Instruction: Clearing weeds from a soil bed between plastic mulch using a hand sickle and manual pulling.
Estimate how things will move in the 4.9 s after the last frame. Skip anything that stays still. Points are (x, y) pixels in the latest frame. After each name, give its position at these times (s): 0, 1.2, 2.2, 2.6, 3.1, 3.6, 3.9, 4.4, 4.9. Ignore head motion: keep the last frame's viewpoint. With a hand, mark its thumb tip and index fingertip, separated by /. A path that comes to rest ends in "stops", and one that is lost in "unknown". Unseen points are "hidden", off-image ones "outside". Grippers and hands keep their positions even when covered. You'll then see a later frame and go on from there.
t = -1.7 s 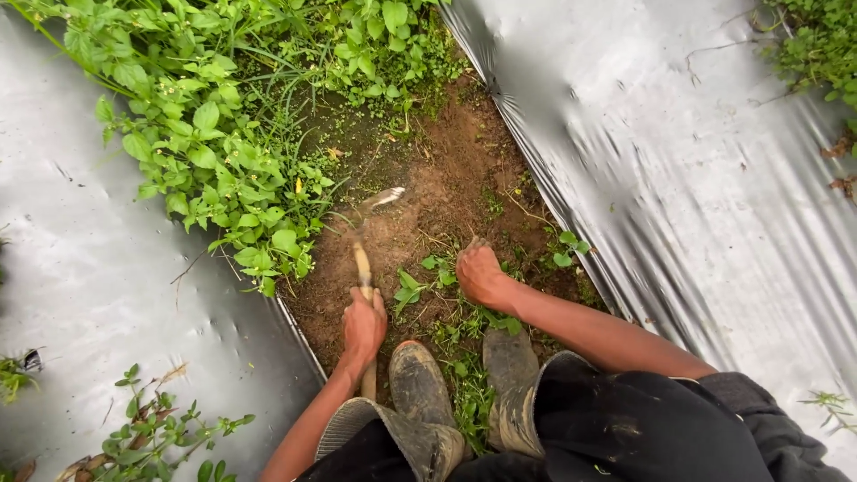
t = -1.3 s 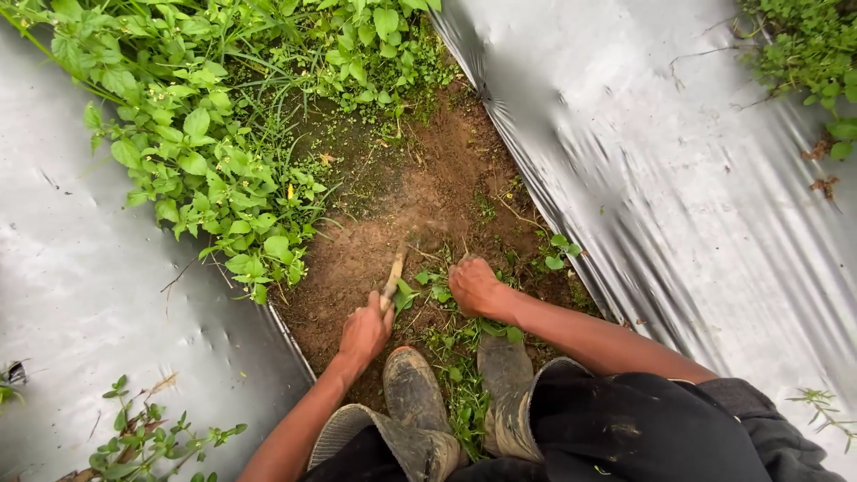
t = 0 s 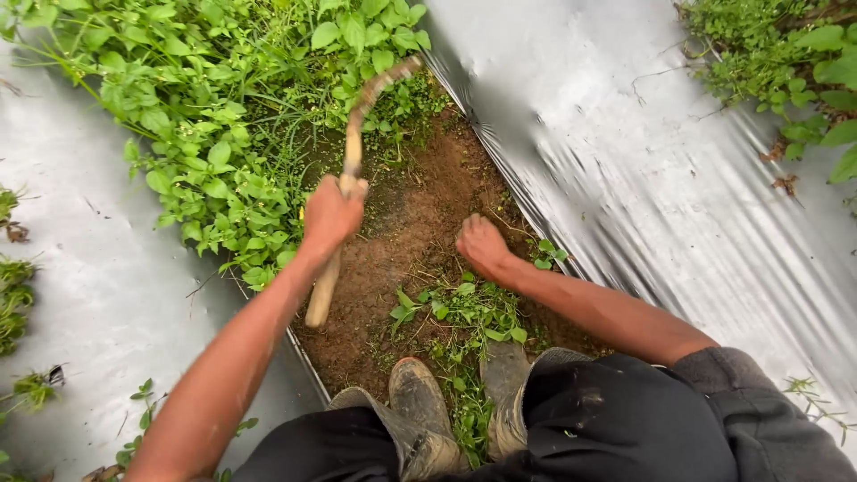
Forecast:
hand sickle with wooden handle: (348, 181) (330, 91) (314, 88) (359, 197) (389, 256) (390, 266) stops
left hand: (361, 189)/(354, 196) (344, 100)/(330, 96) (330, 98)/(313, 94) (370, 212)/(364, 213) (399, 261)/(383, 267) (397, 278)/(386, 277) (398, 273)/(388, 274) (397, 278)/(385, 280) (401, 271)/(393, 273)
right hand: (475, 243)/(479, 241) (537, 303)/(550, 321) (503, 268)/(503, 242) (507, 211)/(505, 183) (500, 206)/(495, 174) (497, 205)/(498, 180) (496, 205)/(500, 183) stops

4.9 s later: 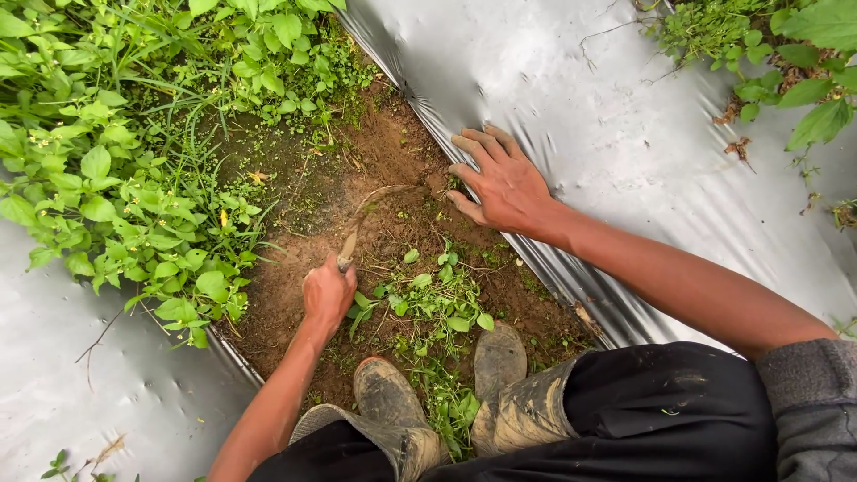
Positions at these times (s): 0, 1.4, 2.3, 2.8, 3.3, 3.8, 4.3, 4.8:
hand sickle with wooden handle: (343, 262) (352, 270) (328, 271) (320, 298) (304, 310) (292, 317) outside outside
small pile of cut weeds: (428, 299) (428, 299) (428, 299) (428, 299) (403, 316) (412, 311) (258, 382) (258, 382)
left hand: (353, 268)/(344, 270) (369, 279)/(356, 294) (349, 270)/(344, 282) (334, 299)/(317, 303) (293, 308)/(300, 310) (282, 312)/(298, 314) (2, 297)/(27, 283) outside
right hand: (448, 192)/(452, 171) (451, 190)/(459, 172) (453, 188)/(460, 172) (448, 194)/(457, 172) (384, 309)/(361, 264) (436, 287)/(449, 284) (310, 315)/(306, 298) (231, 279)/(195, 270)

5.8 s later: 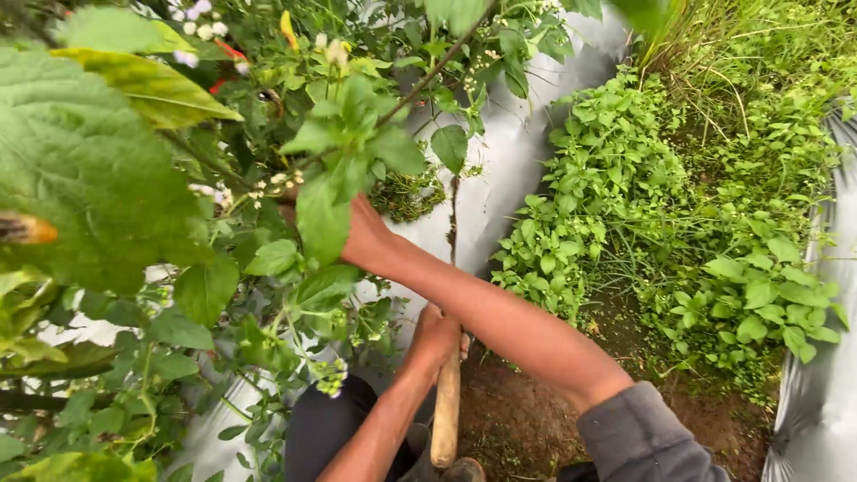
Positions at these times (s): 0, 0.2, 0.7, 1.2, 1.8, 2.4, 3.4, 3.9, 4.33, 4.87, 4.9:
hand sickle with wooden handle: (450, 321) (453, 321) (467, 346) (474, 397) (508, 368) (511, 362) (495, 390) (499, 357) (468, 314) (477, 305) (479, 306)
leafy green weed clump: (542, 281) (542, 281) (542, 281) (542, 281) (542, 281) (542, 281) (542, 281) (542, 281) (542, 281) (559, 292) (570, 289)
tall weed with white flowers: (328, 161) (297, 169) (351, 138) (368, 147) (387, 161) (352, 177) (325, 155) (358, 168) (363, 159) stops
left hand: (464, 303)/(458, 301) (464, 315)/(459, 307) (482, 353)/(476, 339) (498, 354)/(492, 350) (529, 372)/(514, 362) (529, 370)/(521, 371) (508, 374)/(499, 372) (512, 366)/(500, 356) (493, 322)/(467, 308) (496, 310)/(472, 300) (495, 309)/(472, 302)
right hand: (306, 233)/(325, 253) (290, 214)/(306, 231) (313, 168)/(321, 179) (341, 172)/(346, 181) (366, 165)/(361, 163) (366, 10)/outside (330, 133)/(332, 137) (438, 123)/(436, 141) (545, 220)/(545, 234) (523, 297)/(523, 279) (534, 299)/(533, 279)

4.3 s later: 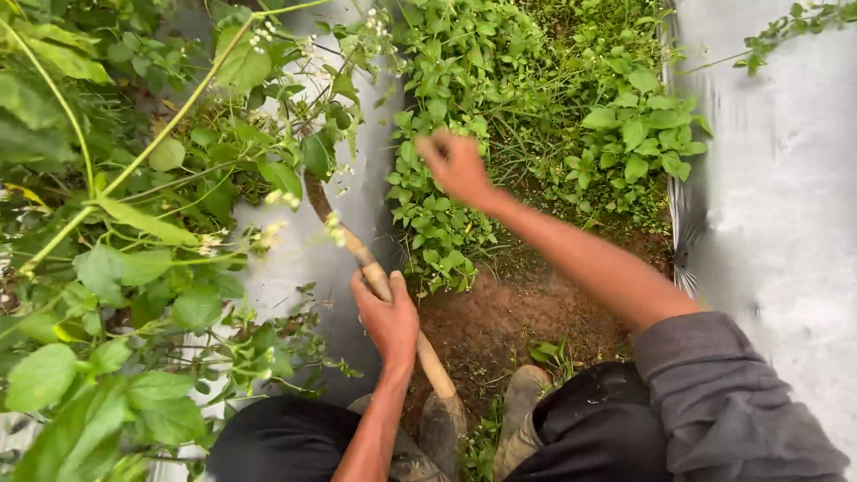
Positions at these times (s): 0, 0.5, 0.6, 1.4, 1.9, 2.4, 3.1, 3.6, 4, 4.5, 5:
hand sickle with wooden handle: (376, 278) (384, 263) (386, 262) (425, 268) (429, 299) (422, 281) (424, 297) (414, 286) (420, 312) (409, 282) (371, 253)
leafy green weed clump: (442, 248) (459, 209) (468, 202) (489, 230) (477, 233) (476, 222) (476, 235) (477, 227) (479, 233) stops
left hand: (404, 277)/(374, 271) (403, 261)/(377, 260) (403, 260)/(379, 261) (432, 262)/(431, 266) (436, 295)/(441, 310) (429, 279)/(433, 289) (433, 296)/(432, 312) (425, 283)/(422, 300) (429, 313)/(426, 325) (420, 283)/(411, 296) (382, 263)/(373, 273)
right hand: (416, 142)/(423, 157) (434, 225)/(428, 207) (445, 221)/(438, 202) (460, 234)/(454, 212) (458, 233)/(455, 213) (447, 227)/(453, 213) (465, 230)/(472, 227) (425, 247)/(439, 235) (439, 241)/(438, 238) (429, 251)/(444, 242) (438, 253)/(442, 248)

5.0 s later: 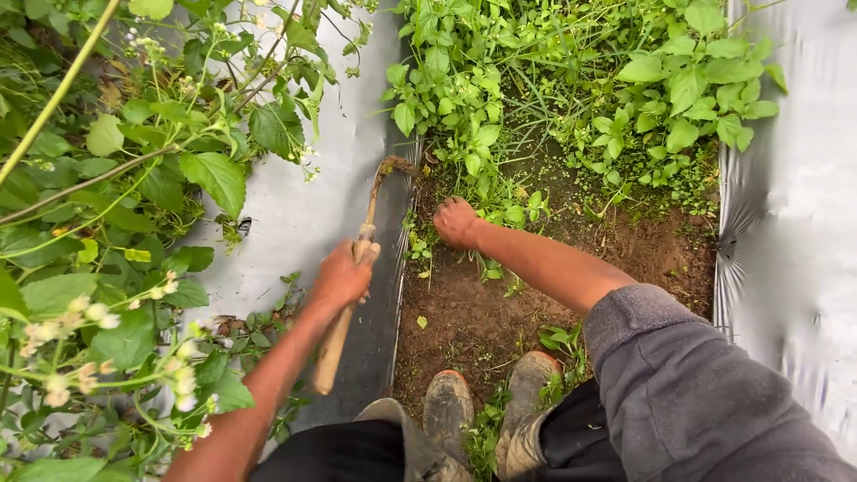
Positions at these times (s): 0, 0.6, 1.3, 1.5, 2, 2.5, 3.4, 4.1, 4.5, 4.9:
hand sickle with wooden handle: (364, 241) (410, 338) (406, 327) (406, 311) (412, 339) (414, 285) (404, 357) (416, 319) (405, 322) (405, 348)
leafy green weed clump: (489, 221) (496, 220) (504, 213) (499, 208) (502, 221) stops
left hand: (376, 254)/(367, 263) (419, 336)/(412, 355) (407, 290)/(397, 299) (413, 301)/(398, 304) (420, 332)/(414, 343) (421, 293)/(416, 302) (416, 353)/(402, 362) (424, 327)/(408, 328) (416, 330)/(402, 331) (416, 361)/(397, 358)
right hand: (444, 231)/(449, 225) (445, 233)/(447, 222) (460, 234)/(467, 233) (453, 234)/(463, 234) (462, 237)/(465, 235) (458, 235)/(465, 230) (479, 253)/(477, 247) (464, 246)/(467, 242) (472, 253)/(467, 243) (478, 258)/(462, 242)

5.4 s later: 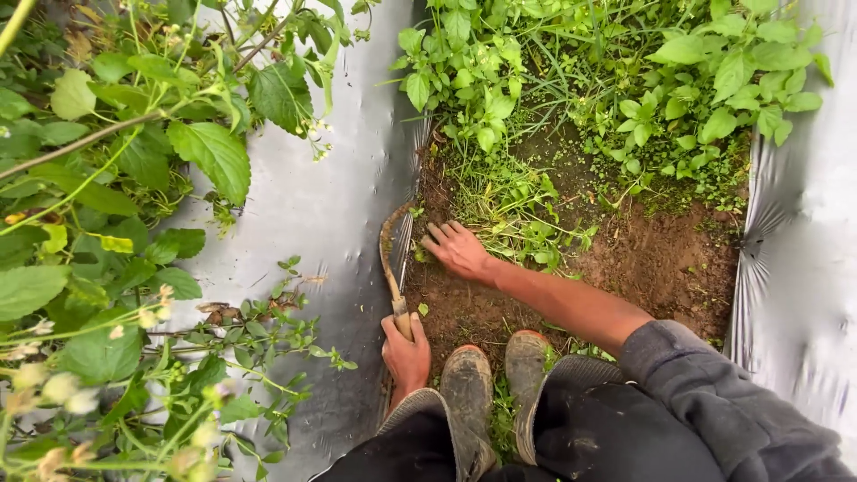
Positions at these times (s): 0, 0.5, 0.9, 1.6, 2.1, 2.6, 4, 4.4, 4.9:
hand sickle with wooden handle: (400, 311) (404, 336) (405, 322) (408, 290) (408, 323) (425, 281) (438, 285) (450, 296) (458, 304)
left hand: (409, 316)/(397, 318) (417, 346)/(406, 356) (417, 333)/(407, 343) (421, 305)/(410, 306) (422, 332)/(411, 342) (434, 294)/(421, 295) (456, 293)/(447, 302) (467, 303)/(459, 312) (473, 314)/(466, 322)
right hand: (434, 249)/(426, 239) (453, 248)/(445, 241) (479, 244)/(461, 238) (462, 237)/(455, 233) (463, 239)/(456, 212) (479, 235)/(469, 230) (477, 232)/(473, 225) (478, 233)/(473, 229) (482, 233)/(476, 232)

